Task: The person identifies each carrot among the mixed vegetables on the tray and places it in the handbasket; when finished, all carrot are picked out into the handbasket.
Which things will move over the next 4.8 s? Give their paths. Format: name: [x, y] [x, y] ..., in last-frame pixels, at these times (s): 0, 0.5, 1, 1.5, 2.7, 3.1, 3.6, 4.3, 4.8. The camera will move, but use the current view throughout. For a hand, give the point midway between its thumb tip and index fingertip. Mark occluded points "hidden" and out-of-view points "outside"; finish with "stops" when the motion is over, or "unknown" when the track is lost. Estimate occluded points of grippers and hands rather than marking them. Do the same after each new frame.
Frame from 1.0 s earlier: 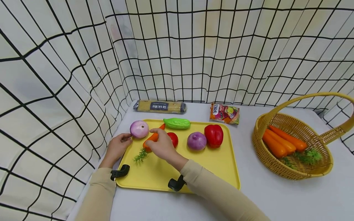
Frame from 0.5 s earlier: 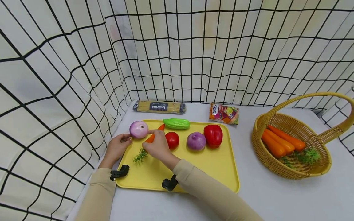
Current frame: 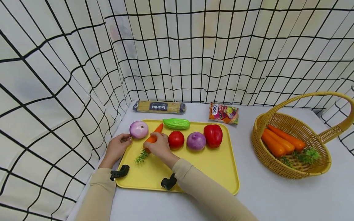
orange carrot with green leaves: [153, 138] [153, 138] [154, 139] [155, 139] [190, 132] [204, 134] [222, 133] [241, 134] [261, 133]
right hand: [141, 139] [141, 142] [142, 147] [146, 146] [189, 132] [201, 137] [222, 137] [245, 135] [267, 133]

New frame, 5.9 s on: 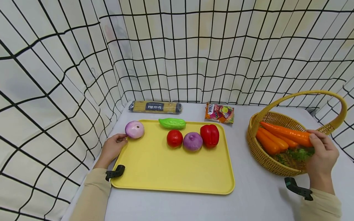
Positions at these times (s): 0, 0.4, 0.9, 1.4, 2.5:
orange carrot with green leaves: [288, 133] [290, 131] [277, 135] [270, 139] [268, 144]
right hand: [300, 131] [298, 131] [281, 134] [270, 140] [285, 134]

